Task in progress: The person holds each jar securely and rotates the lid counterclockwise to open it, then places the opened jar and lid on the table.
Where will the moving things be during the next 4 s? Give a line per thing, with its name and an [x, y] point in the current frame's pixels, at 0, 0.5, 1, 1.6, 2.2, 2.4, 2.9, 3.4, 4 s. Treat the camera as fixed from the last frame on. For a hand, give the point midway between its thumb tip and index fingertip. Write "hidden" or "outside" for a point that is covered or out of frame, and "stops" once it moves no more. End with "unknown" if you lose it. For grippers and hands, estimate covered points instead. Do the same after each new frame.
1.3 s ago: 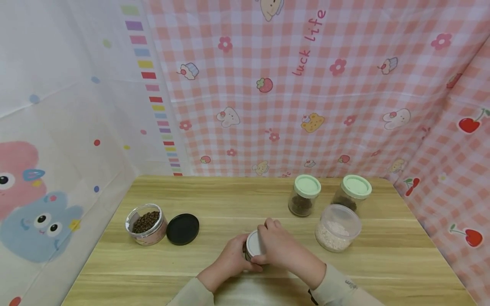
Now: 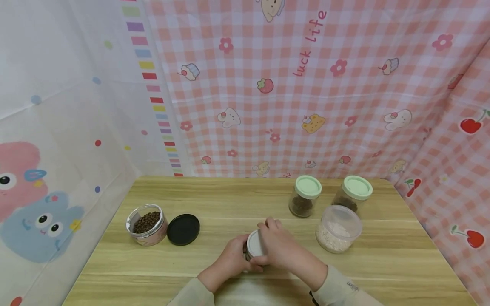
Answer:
small clear jar of brown beans: [250, 252] [250, 253] [250, 252] [250, 253] [250, 253] [252, 254] [258, 251] stops
small white lid: [256, 243] [256, 246] [256, 247] [256, 248] [256, 246] [257, 244] [270, 238] [288, 245] [284, 248]
right hand: [253, 239] [250, 241] [249, 242] [249, 243] [252, 244] [253, 243] [268, 234] [283, 239] [280, 244]

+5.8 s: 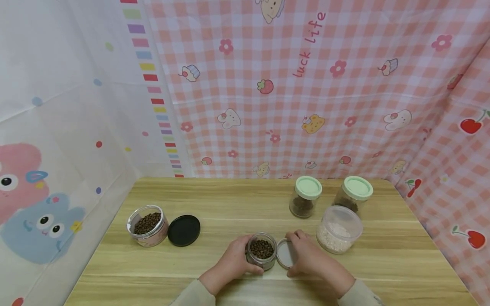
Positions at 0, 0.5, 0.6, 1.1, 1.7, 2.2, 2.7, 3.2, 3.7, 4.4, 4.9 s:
small clear jar of brown beans: [261, 252] [261, 251] [261, 251] [260, 249] [251, 243] [243, 235] [234, 227] [226, 216] [220, 211] [212, 202] [207, 199]
small white lid: [286, 253] [287, 253] [287, 253] [284, 251] [275, 244] [265, 236] [257, 228] [248, 219] [242, 213] [233, 205] [229, 203]
left hand: [259, 248] [259, 245] [259, 246] [257, 244] [249, 238] [241, 232] [233, 224] [226, 215] [221, 210] [213, 201] [210, 199]
right hand: [283, 251] [285, 250] [286, 250] [285, 248] [276, 241] [266, 234] [257, 226] [249, 216] [245, 213] [237, 207] [233, 205]

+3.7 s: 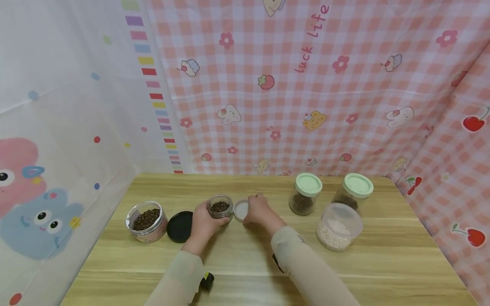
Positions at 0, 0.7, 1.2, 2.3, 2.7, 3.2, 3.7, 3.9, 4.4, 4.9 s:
small clear jar of brown beans: [220, 208] [211, 199] [207, 195] stops
small white lid: [242, 210] [233, 202] stops
left hand: [220, 207] [213, 198] [209, 196] [207, 195] [207, 196] [207, 194] [205, 189] [206, 188] [220, 188] [256, 207]
right hand: [245, 210] [237, 204] [232, 202] [231, 200] [231, 200] [230, 199] [244, 204] [255, 210] [288, 240] [345, 258]

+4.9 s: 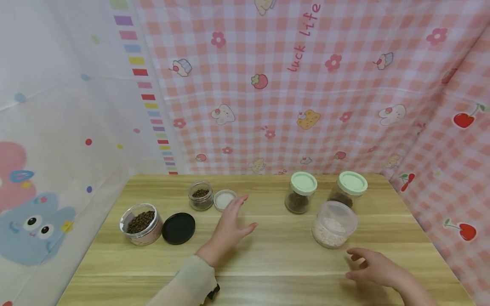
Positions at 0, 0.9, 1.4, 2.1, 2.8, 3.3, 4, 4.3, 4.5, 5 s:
clear plastic jar of oats: [333, 228] [333, 228] [333, 228] [333, 229] [317, 233] [297, 235] [271, 240] [265, 241] stops
translucent plastic lid: [338, 218] [338, 218] [337, 218] [337, 220] [320, 224] [298, 227] [271, 231] [266, 232] stops
left hand: [251, 207] [308, 217] [314, 218] [318, 221] [303, 225] [283, 228] [257, 234] [252, 235] stops
right hand: [340, 256] [345, 224] [341, 223] [336, 226] [321, 230] [302, 234] [276, 238] [270, 240] [270, 240] [270, 230]

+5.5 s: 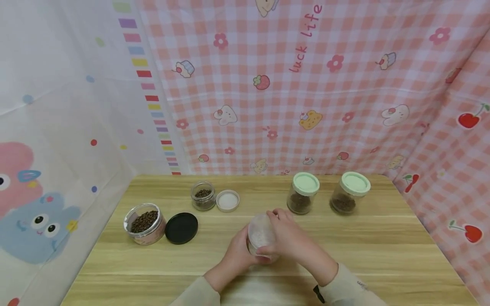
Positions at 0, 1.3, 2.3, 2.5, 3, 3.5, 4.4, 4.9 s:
right hand: [261, 226] [256, 225] [255, 224] [254, 228] [250, 236] [255, 226] [254, 227] [249, 231]

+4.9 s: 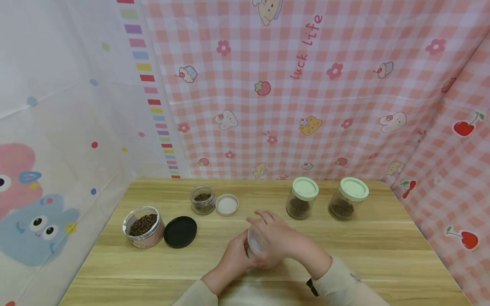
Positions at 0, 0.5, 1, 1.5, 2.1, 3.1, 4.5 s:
translucent plastic lid: [258, 239] [259, 236] [259, 235] [259, 234] [292, 221] [296, 246] [294, 254]
right hand: [249, 234] [252, 234] [250, 231] [254, 229] [283, 214] [293, 238] [293, 250]

